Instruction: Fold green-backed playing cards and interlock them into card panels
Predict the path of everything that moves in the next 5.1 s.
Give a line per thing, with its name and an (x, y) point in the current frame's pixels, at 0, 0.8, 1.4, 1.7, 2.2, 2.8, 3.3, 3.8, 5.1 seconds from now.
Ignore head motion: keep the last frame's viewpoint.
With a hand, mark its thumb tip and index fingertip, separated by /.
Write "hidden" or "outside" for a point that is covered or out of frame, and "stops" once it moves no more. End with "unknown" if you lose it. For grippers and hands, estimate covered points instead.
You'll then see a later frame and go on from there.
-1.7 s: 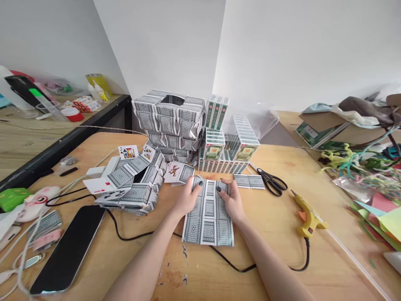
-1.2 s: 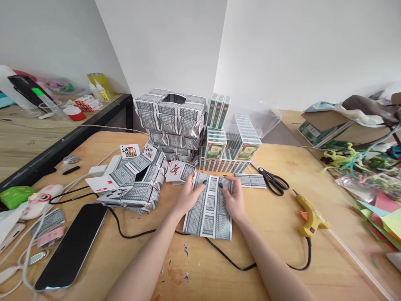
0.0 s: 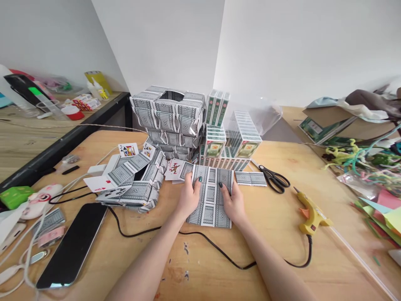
interlocked playing card panel: (211, 196) (207, 190) (213, 187) (213, 186) (214, 188) (215, 187) (208, 200) (210, 210) (212, 184)
left hand: (198, 181)/(198, 176) (196, 175)/(192, 170) (201, 182)/(199, 186) (201, 182)/(199, 186) (204, 184)/(202, 189) (206, 188)/(204, 188) (195, 178)/(199, 178) (207, 185)/(206, 178) (201, 185)/(200, 187)
right hand: (223, 186)/(221, 177) (216, 189)/(212, 186) (221, 186)/(219, 182) (221, 186)/(219, 181) (220, 187)/(216, 183) (222, 186)/(222, 180) (215, 193)/(211, 193) (222, 185)/(216, 181) (217, 193)/(219, 193)

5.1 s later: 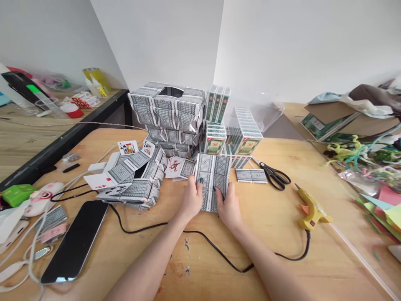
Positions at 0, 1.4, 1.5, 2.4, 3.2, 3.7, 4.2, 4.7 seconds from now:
interlocked playing card panel: (212, 181) (215, 178) (215, 178) (216, 176) (209, 194) (211, 212) (209, 201) (211, 205)
left hand: (201, 182)/(200, 184) (208, 186)/(209, 177) (209, 187)/(208, 178) (197, 182)/(197, 178) (186, 172)/(192, 171) (201, 184)/(201, 178) (201, 179)/(198, 167) (204, 181)/(206, 174)
right hand: (217, 191)/(220, 190) (218, 188)/(224, 175) (219, 188)/(224, 177) (227, 184)/(232, 172) (225, 182)/(223, 172) (219, 187)/(213, 178) (220, 181)/(224, 167) (220, 183)/(222, 169)

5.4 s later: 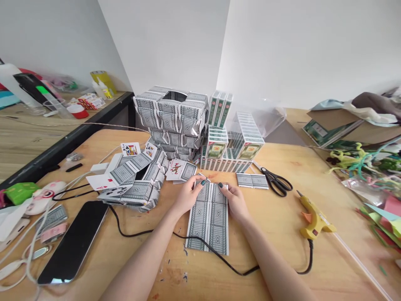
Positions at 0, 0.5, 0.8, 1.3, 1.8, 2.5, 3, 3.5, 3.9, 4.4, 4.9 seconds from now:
interlocked playing card panel: (209, 217) (208, 217) (208, 219) (203, 212) (205, 212) (201, 201) (206, 201) (212, 205) (210, 202) (209, 203) (221, 193)
left hand: (203, 184)/(206, 180) (204, 183)/(203, 186) (206, 187)/(203, 187) (201, 185)/(199, 181) (205, 187)/(200, 180) (191, 176)/(192, 170) (192, 175)/(192, 171) (191, 173)/(191, 179) (202, 181)/(203, 178) (202, 181)/(202, 176) (210, 195)/(213, 187)
right hand: (221, 185)/(217, 185) (218, 186)/(216, 190) (218, 186)/(215, 190) (223, 186)/(218, 185) (223, 185)/(217, 182) (212, 196)/(207, 191) (224, 186)/(212, 190) (223, 188)/(205, 202) (219, 187)/(213, 188) (220, 185)/(218, 181) (240, 185)/(242, 184)

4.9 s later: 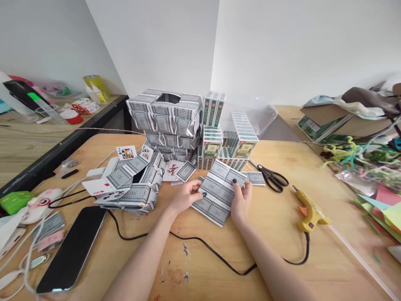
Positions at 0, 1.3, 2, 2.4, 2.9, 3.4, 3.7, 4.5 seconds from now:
interlocked playing card panel: (219, 192) (210, 195) (211, 194) (204, 206) (204, 206) (206, 210) stops
left hand: (207, 195)/(210, 187) (202, 188)/(195, 178) (191, 196)/(198, 184) (166, 223)/(184, 213) (202, 207)/(203, 189) (208, 234)/(205, 195) (206, 231)/(210, 200) (197, 236)/(191, 188)
right hand: (237, 183)/(238, 182) (223, 185)/(218, 184) (231, 194)/(229, 190) (242, 209)/(230, 206) (213, 212)/(205, 197) (216, 220)/(214, 188) (216, 229)/(213, 202) (218, 233)/(215, 200)

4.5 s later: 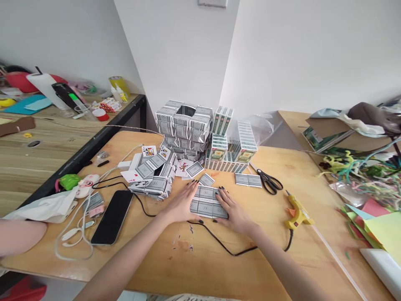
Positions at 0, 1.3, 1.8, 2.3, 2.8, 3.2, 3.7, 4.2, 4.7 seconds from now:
small folded playing card: (207, 180) (228, 176) (229, 179) stops
left hand: (200, 220)/(198, 184) (204, 223)/(208, 195) (208, 221)/(213, 197) (207, 220)/(213, 197) (207, 219)/(213, 195) (207, 219)/(212, 199) (209, 222)/(215, 195) (203, 222)/(205, 191) (204, 221)/(203, 186)
right hand: (217, 221)/(217, 195) (226, 180)/(231, 171) (218, 217)/(219, 195) (221, 222)/(221, 207) (223, 224)/(223, 193) (225, 222)/(222, 205) (223, 225)/(221, 198) (219, 224)/(221, 198) (207, 222)/(203, 198)

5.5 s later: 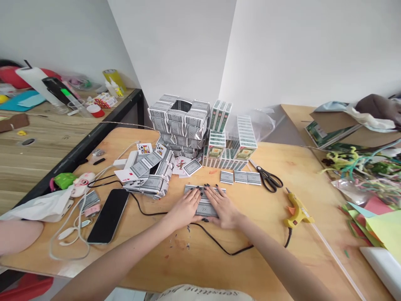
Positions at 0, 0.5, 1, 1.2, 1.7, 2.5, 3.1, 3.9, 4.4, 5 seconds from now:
red diamond playing card: (192, 167) (192, 167) (192, 167) (192, 167) (192, 167) (194, 165) (201, 171) (214, 189) (217, 195) (228, 186)
left hand: (204, 218)/(205, 196) (195, 219)/(203, 201) (196, 219)/(203, 215) (205, 224)/(211, 200) (207, 220)/(211, 204) (201, 181)/(204, 171) (197, 175)/(201, 173) (190, 213)/(186, 199) (197, 190)/(195, 184) (192, 190)/(193, 181)
right hand: (206, 222)/(205, 191) (209, 224)/(203, 195) (220, 225)/(215, 214) (218, 226)/(215, 204) (219, 221)/(214, 205) (217, 214)/(213, 199) (219, 207)/(214, 199) (220, 194)/(214, 188) (219, 200)/(215, 202) (233, 192)/(232, 201)

